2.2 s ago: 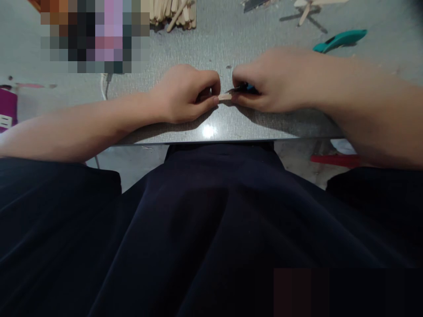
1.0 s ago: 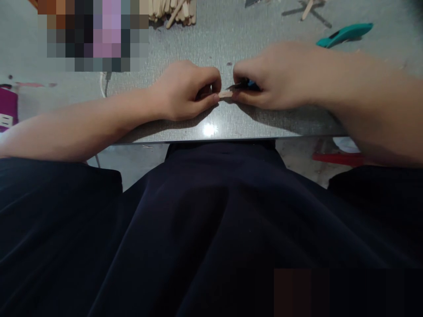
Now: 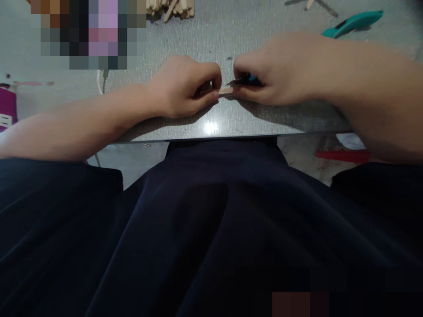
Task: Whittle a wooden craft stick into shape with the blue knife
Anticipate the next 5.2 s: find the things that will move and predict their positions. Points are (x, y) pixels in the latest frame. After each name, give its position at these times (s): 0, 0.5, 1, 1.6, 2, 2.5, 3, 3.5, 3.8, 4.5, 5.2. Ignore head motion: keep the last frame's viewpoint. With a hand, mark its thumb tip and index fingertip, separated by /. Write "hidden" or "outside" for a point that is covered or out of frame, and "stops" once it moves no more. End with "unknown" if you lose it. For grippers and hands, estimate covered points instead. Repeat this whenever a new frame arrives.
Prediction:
right hand: (231, 95)/(239, 88) (229, 96)/(238, 87) (229, 97)/(232, 91) (227, 96)/(226, 90) (229, 95)/(239, 87) (227, 94)/(233, 89) (229, 93)/(227, 87) (229, 94)/(228, 85) (231, 95)/(226, 85) (231, 96)/(244, 86) (232, 94)/(242, 83)

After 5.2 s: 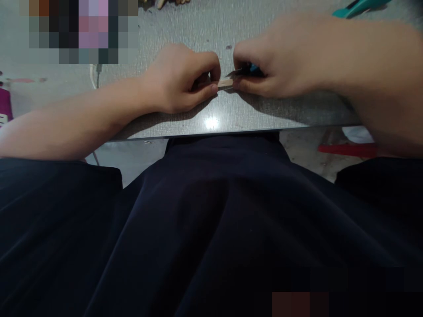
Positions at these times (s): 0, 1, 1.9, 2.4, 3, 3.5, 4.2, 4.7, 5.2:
left hand: (217, 93)/(216, 87) (214, 91)/(214, 85) (211, 92)/(216, 87) (212, 94)/(215, 85) (211, 94)/(217, 85) (209, 90)/(214, 83) (215, 93)/(215, 84) stops

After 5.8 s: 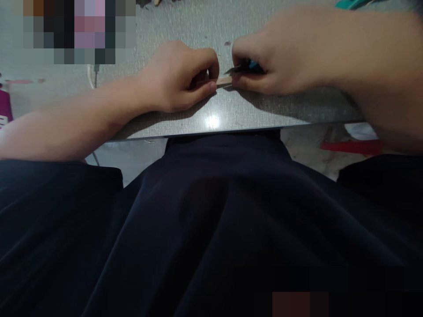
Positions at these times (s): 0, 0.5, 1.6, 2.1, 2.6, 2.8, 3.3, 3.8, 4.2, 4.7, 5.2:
left hand: (216, 93)/(215, 81) (213, 97)/(215, 83) (208, 93)/(214, 81) (208, 95)/(215, 81) (211, 90)/(214, 81) (211, 91)/(214, 81) (213, 91)/(213, 82) (217, 86)/(213, 80) (213, 95)/(214, 85) (211, 87)/(213, 81) (210, 93)/(215, 82)
right hand: (226, 85)/(241, 71) (227, 84)/(244, 70) (227, 85)/(241, 69) (226, 85)/(242, 71) (226, 84)/(244, 69) (226, 83)/(242, 70) (214, 67)/(218, 88) (228, 84)/(241, 69) stops

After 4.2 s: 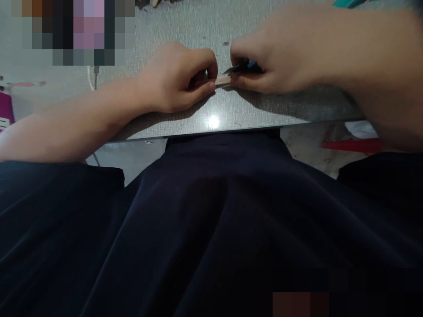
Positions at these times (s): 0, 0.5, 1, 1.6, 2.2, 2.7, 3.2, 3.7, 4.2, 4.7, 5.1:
left hand: (212, 95)/(213, 85) (210, 87)/(212, 81) (209, 93)/(214, 82) (207, 94)/(214, 81) (210, 93)/(212, 82) (209, 95)/(213, 81) (213, 90)/(213, 80) (212, 95)/(213, 83) (209, 98)/(214, 84) (207, 96)/(213, 83) (208, 95)/(213, 82)

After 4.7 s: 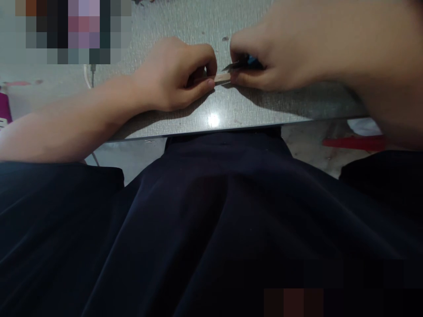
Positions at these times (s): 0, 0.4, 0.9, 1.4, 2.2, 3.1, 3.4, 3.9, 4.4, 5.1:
left hand: (206, 93)/(212, 80) (207, 92)/(213, 79) (206, 92)/(214, 78) (208, 95)/(213, 78) (214, 85)/(211, 76) stops

